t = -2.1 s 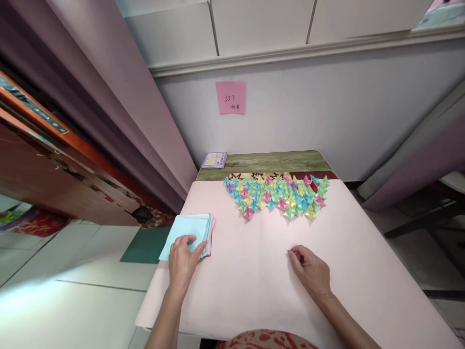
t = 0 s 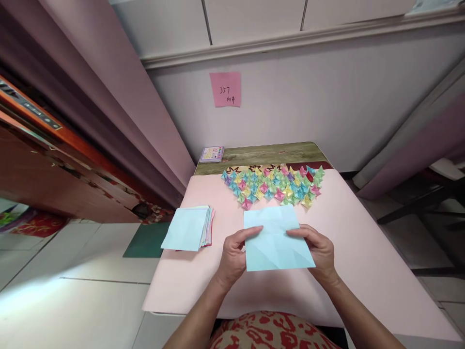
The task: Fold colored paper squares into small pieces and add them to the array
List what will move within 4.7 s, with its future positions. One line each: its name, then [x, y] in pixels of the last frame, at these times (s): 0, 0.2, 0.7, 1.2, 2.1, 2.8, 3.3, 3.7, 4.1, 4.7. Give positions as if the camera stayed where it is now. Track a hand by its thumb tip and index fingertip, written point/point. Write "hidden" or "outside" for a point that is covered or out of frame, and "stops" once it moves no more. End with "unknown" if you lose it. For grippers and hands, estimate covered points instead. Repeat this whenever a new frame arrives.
light blue paper square: [276, 238] [276, 226] [263, 227] [263, 230] [272, 227] [275, 227] [286, 249] [277, 234] [283, 242] [277, 237]
left hand: [264, 248]/[258, 226] [262, 236]/[262, 234] [268, 228]/[268, 226] [271, 235]/[270, 232] [274, 235]/[273, 232] [270, 229]/[271, 231] [283, 244]/[277, 245] [270, 233]/[267, 233] [276, 243]/[273, 241] [272, 236]/[274, 238]
right hand: [289, 242]/[289, 236] [290, 234]/[290, 232] [280, 235]/[291, 214] [286, 240]/[281, 237] [282, 232]/[281, 238] [279, 233]/[280, 237] [277, 228]/[281, 231] [302, 229]/[293, 226] [296, 238]/[285, 230] [284, 252]/[276, 241]

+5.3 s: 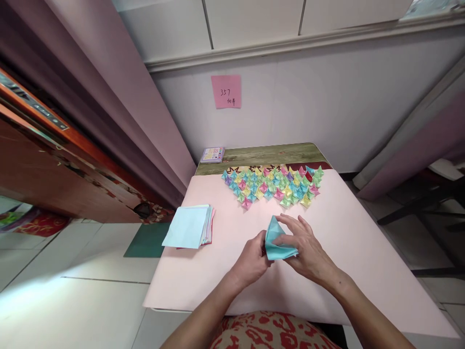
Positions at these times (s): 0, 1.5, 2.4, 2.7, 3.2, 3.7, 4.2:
light blue paper square: [277, 241] [274, 226] [276, 226] [278, 229] [275, 229] [275, 228] [271, 231]
left hand: [279, 253]/[277, 246] [278, 233]/[279, 229] [268, 227]/[275, 227] [270, 230]/[276, 228] [266, 226]/[271, 231] [280, 237]/[276, 231] [278, 237]/[271, 226]
right hand: [280, 248]/[272, 246] [280, 230]/[277, 221] [284, 234]/[289, 211] [281, 232]/[282, 220] [289, 231]/[284, 218] [281, 238]/[280, 226] [281, 235]/[279, 238]

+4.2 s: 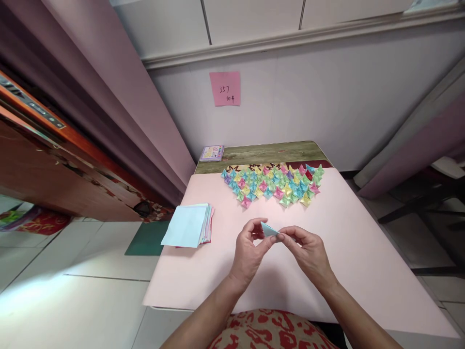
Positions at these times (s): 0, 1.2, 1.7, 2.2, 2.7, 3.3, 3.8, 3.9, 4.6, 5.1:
left hand: [276, 237]/[269, 226] [273, 235]/[278, 230] [270, 230]/[275, 227] [277, 245]/[284, 244] [279, 239]/[281, 236] [277, 232]/[281, 235] [279, 236]/[282, 239] [278, 234]/[282, 239] [278, 237]/[282, 235] [273, 232]/[276, 236]
right hand: [279, 235]/[278, 238] [277, 238]/[280, 237] [275, 246]/[271, 236] [275, 239]/[272, 240] [278, 231]/[277, 229] [280, 229]/[278, 229] [280, 235]/[276, 230] [283, 240]/[274, 232] [278, 237]/[275, 223] [279, 235]/[275, 227]

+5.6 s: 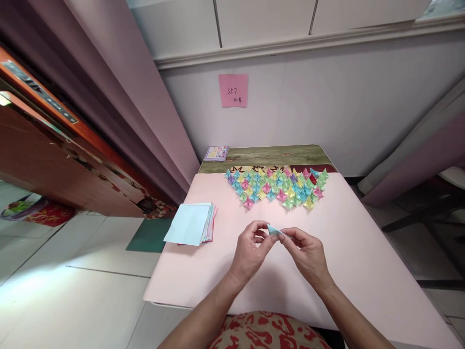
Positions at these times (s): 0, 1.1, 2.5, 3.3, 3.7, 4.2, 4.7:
light blue paper square: [274, 231] [274, 232] [271, 234] [279, 240] [278, 235] stops
left hand: [277, 236]/[271, 230] [268, 228]/[270, 227] [275, 239]/[271, 227] [279, 240]/[278, 240] [280, 235]/[272, 226] [284, 236]/[280, 240] [283, 238]/[280, 237]
right hand: [279, 236]/[278, 236] [284, 234]/[281, 231] [284, 240]/[278, 235] [283, 241]/[284, 244] [281, 236]/[282, 234] stops

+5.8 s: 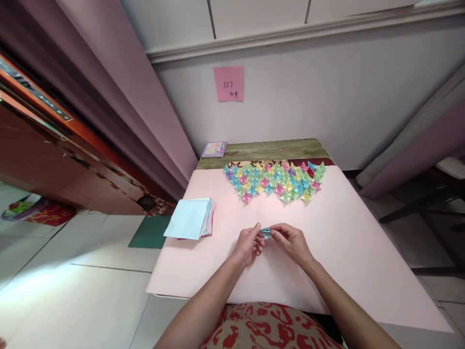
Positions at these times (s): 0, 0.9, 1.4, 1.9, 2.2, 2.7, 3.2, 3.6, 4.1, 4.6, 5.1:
light blue paper square: [266, 233] [269, 224] [268, 223] [269, 223] [269, 216] [265, 197] [265, 199] [272, 197] [262, 196] stops
left hand: [261, 223]/[262, 236] [265, 221]/[267, 224] [260, 224]/[263, 222] [260, 220]/[265, 219] [257, 216]/[258, 214] [251, 226]/[256, 227] [251, 225]/[256, 226] [251, 224]/[256, 226] [251, 225]/[256, 226] [251, 225]/[255, 226] [252, 226]/[255, 222]
right hand: [272, 231]/[269, 229] [275, 219]/[275, 221] [277, 221]/[276, 219] [277, 227]/[274, 228] [276, 221]/[275, 222] [268, 202]/[267, 202] [270, 203]/[268, 204] [277, 202]/[276, 204] [265, 200]/[264, 201] [264, 199]/[265, 199] [273, 227]/[273, 230]

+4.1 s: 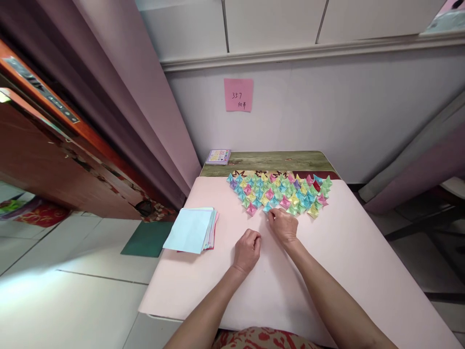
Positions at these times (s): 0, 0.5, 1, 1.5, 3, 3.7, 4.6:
light blue paper square: [188, 231] [188, 231] [188, 231] [188, 231] [191, 232] [184, 233] [268, 254]
left hand: [257, 239]/[262, 240] [257, 239]/[262, 240] [259, 241]/[262, 236] [211, 236]/[191, 224] [205, 235]/[199, 229] [197, 232]/[196, 232] [249, 258]/[258, 249]
right hand: [272, 212]/[271, 214] [270, 212]/[271, 211] [281, 243]/[279, 246] [281, 245]/[280, 247] [282, 245]/[281, 247] [282, 246]/[281, 248] [282, 254]/[274, 248]

